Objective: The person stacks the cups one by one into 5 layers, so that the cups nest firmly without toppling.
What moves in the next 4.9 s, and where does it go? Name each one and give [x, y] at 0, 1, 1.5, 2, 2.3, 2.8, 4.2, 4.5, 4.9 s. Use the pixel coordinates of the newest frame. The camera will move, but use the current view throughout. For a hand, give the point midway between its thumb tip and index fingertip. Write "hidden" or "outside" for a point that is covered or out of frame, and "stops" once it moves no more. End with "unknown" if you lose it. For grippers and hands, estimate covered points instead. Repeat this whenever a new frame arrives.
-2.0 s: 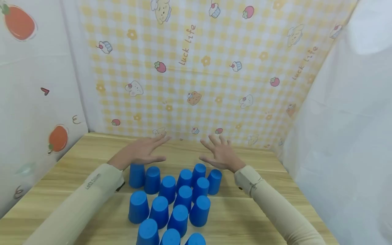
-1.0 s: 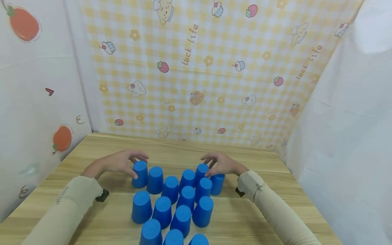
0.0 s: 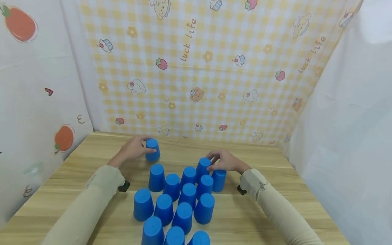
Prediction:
blue plastic cup: [153, 150] [163, 145] [170, 145] [174, 146] stops
blue plastic cup: [203, 168] [202, 149] [203, 146] [200, 144] [198, 144] [194, 146] [188, 148] stops
left hand: [152, 145] [160, 140] [167, 139] [172, 141] [170, 142] [162, 146] [160, 168] [160, 171] [159, 172]
right hand: [203, 166] [204, 145] [204, 142] [200, 140] [198, 139] [196, 141] [187, 143] [187, 145] [191, 145]

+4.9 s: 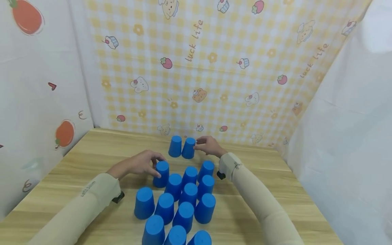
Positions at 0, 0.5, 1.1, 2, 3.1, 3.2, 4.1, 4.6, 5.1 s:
blue plastic cup: [161, 174] [161, 174] [162, 174] [162, 173] [162, 152] [161, 150] [162, 144] stops
blue plastic cup: [206, 170] [206, 170] [206, 170] [206, 170] [210, 162] [210, 162] [210, 153] [207, 150] [206, 148]
left hand: [161, 171] [161, 171] [161, 172] [161, 172] [160, 148] [160, 146] [161, 140] [161, 143] [161, 144]
right hand: [193, 144] [203, 147] [210, 162] [207, 171] [211, 160] [211, 159] [210, 151] [208, 148] [206, 147]

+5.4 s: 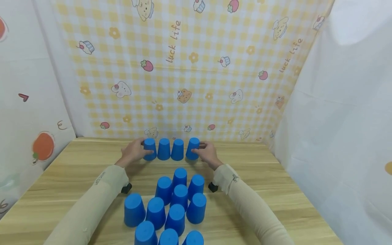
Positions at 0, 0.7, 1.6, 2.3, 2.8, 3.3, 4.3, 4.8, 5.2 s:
left hand: [147, 147] [141, 148] [164, 165] [167, 187] [166, 187] [165, 187] [162, 183] [162, 180] [162, 179]
right hand: [193, 147] [191, 148] [191, 149] [191, 151] [195, 151] [196, 154] [196, 171] [197, 185] [197, 187]

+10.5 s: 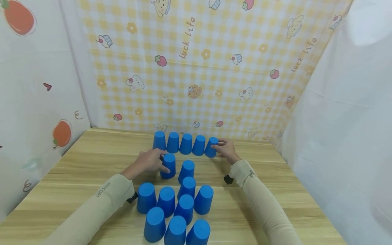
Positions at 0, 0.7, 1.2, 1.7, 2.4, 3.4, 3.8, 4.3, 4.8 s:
blue plastic cup: [168, 166] [168, 166] [168, 166] [168, 165] [169, 164] [168, 150] [167, 142] [167, 131] [167, 129]
left hand: [167, 165] [166, 166] [166, 166] [166, 164] [166, 162] [163, 148] [164, 140] [163, 130] [163, 127]
right hand: [213, 144] [216, 145] [214, 147] [206, 153] [191, 165] [186, 170] stops

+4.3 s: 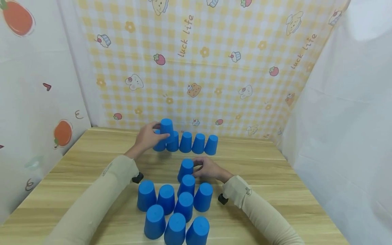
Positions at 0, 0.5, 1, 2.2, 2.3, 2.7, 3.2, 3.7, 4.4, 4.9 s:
blue plastic cup: [186, 169] [186, 169] [188, 164] [191, 143] [191, 142] [190, 139] [188, 132] [186, 128] [184, 127] [182, 127]
left hand: [162, 129] [162, 126] [162, 124] [162, 122] [161, 122] [161, 123] [161, 124] [159, 127] [155, 134] [152, 139]
right hand: [186, 170] [186, 170] [188, 165] [191, 142] [191, 142] [190, 139] [188, 132] [185, 127] [184, 126] [182, 126]

